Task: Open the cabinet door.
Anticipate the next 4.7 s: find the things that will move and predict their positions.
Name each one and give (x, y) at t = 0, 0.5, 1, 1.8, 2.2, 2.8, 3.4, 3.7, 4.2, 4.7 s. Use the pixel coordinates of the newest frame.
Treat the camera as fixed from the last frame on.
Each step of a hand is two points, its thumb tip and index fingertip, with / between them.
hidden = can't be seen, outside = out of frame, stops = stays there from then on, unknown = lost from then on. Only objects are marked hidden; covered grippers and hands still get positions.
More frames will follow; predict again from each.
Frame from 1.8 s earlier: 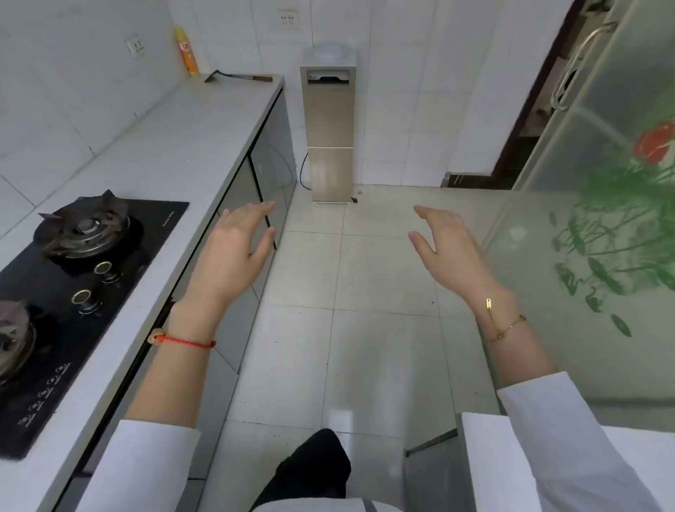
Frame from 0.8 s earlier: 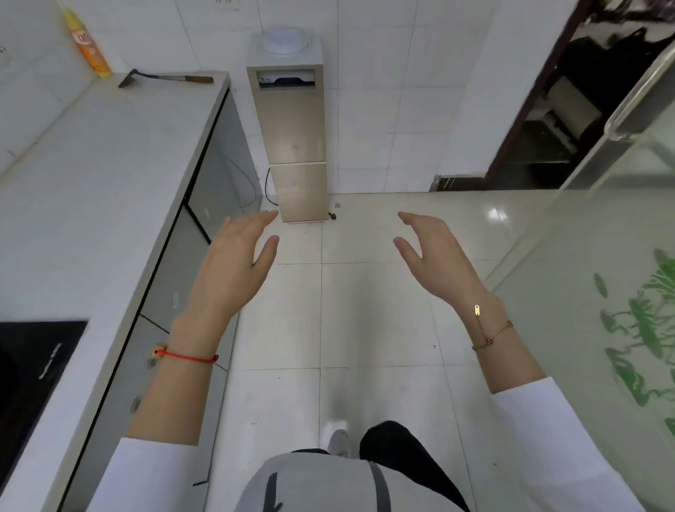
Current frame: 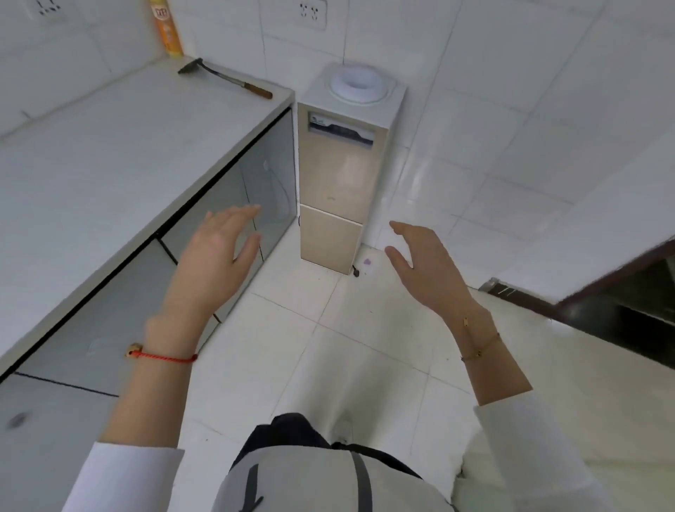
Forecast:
grey cabinet door with black trim: (121, 322) (121, 322) (121, 322) (121, 322) (121, 322) (121, 322) (121, 322) (158, 308) (162, 313) (171, 332)
left hand: (254, 237)/(256, 210) (180, 224)/(170, 208) (130, 200)/(113, 188) (130, 202)/(107, 197) (148, 223)/(129, 221) (172, 274)/(156, 269) (148, 254)/(139, 250) (135, 249)/(133, 247) (148, 254)/(151, 255) (198, 269)/(176, 272)
right hand: (390, 246)/(393, 222) (293, 178)/(286, 162) (212, 138)/(199, 125) (179, 141)/(161, 133) (181, 164)/(165, 158) (194, 231)/(179, 223) (182, 238)/(167, 228) (178, 238)/(164, 227) (178, 244)/(162, 230) (197, 259)/(181, 255)

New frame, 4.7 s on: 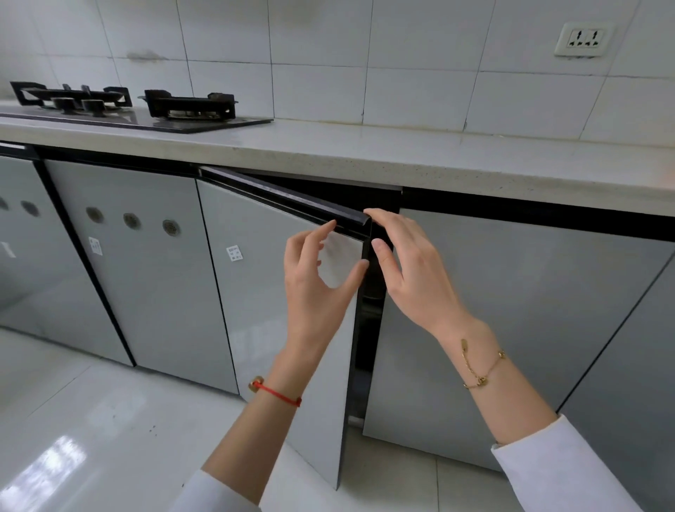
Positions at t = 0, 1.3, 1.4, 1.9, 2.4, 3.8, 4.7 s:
grey cabinet door with black trim: (274, 322) (160, 371) (146, 370) (131, 356) (162, 327) stops
grey cabinet door with black trim: (496, 333) (496, 333) (496, 333) (496, 333) (496, 333) (484, 323) (517, 435)
left hand: (364, 262)/(335, 224) outside outside outside outside (408, 232)/(400, 214) (488, 362)/(484, 335)
right hand: (378, 238)/(369, 210) outside outside outside (9, 274)/outside (409, 226)/(413, 193) (507, 332)/(516, 275)

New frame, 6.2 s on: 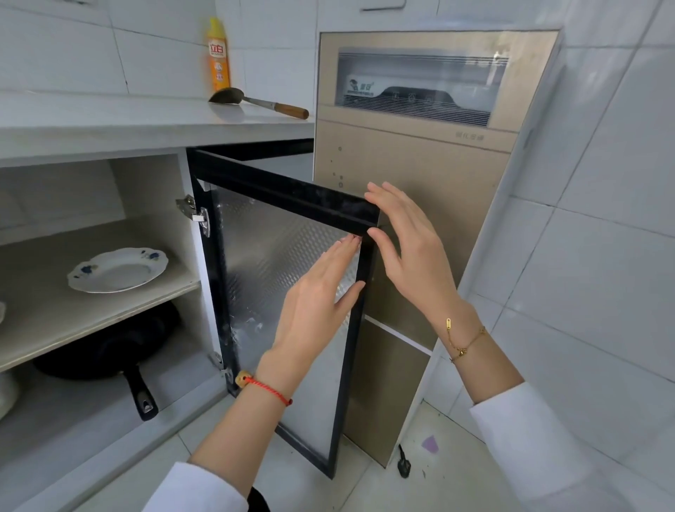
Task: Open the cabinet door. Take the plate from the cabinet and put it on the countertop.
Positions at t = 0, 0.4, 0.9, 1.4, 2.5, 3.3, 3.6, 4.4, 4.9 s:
grey cabinet door with black trim: (285, 306) (278, 317) (315, 336) stops
left hand: (360, 283)/(353, 237) (341, 287)/(331, 240) (188, 266)/(174, 223) outside outside outside outside outside outside
right hand: (373, 226)/(370, 195) (369, 229)/(366, 196) (272, 226)/(258, 185) outside outside outside outside outside outside

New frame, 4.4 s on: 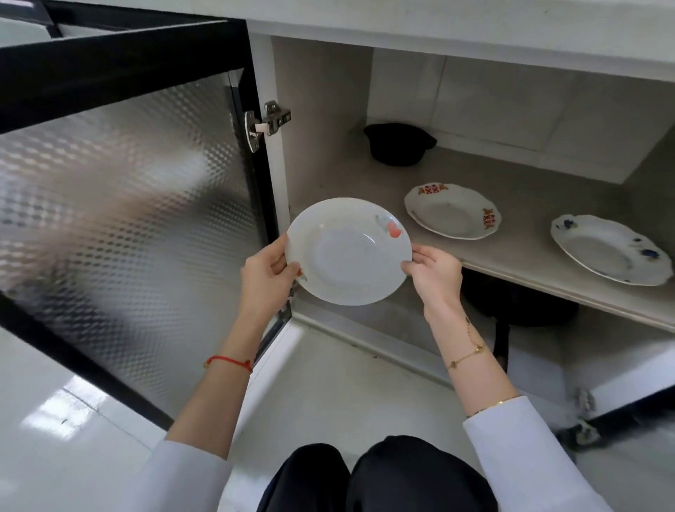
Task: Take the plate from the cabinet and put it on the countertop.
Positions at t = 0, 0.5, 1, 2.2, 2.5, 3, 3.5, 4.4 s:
round white plate with orange fruit motif: (348, 251) (346, 266) (322, 212) outside outside outside outside outside
left hand: (293, 270)/(295, 229) (291, 288)/(284, 256) (229, 254)/(210, 202) outside outside outside outside outside
right hand: (404, 267)/(405, 245) (402, 281)/(403, 258) (413, 238)/(405, 189) outside outside outside outside outside

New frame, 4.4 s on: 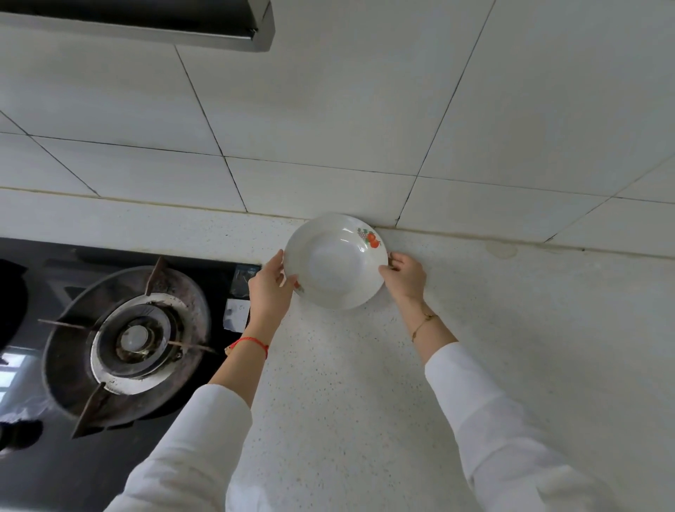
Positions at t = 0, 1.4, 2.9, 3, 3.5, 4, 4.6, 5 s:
round white plate with orange fruit motif: (335, 261) (328, 248) stops
scalloped white plate with red patterns: (415, 447) (415, 447) (415, 447) (415, 447) (415, 447) (415, 447) (411, 429) (413, 459)
left hand: (293, 276)/(279, 252) outside outside outside outside (383, 471)/(374, 451) (385, 441)/(383, 423) (385, 474)/(381, 452)
right hand: (383, 270)/(387, 255) outside outside outside outside (458, 465)/(464, 446) (443, 436)/(439, 428) (448, 467)/(442, 458)

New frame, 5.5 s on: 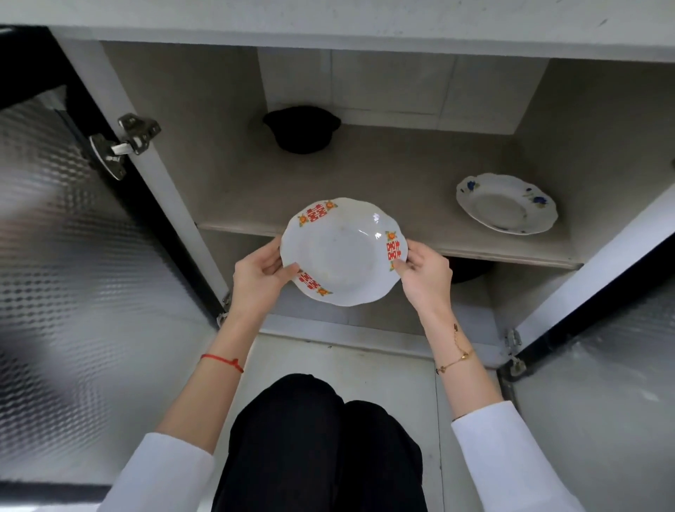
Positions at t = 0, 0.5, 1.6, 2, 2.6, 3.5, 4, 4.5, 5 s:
scalloped white plate with red patterns: (344, 251) (332, 265) hidden hidden outside outside outside outside outside
left hand: (298, 270)/(288, 237) (287, 283)/(269, 253) unknown
right hand: (398, 262)/(393, 243) (389, 278)/(383, 252) unknown

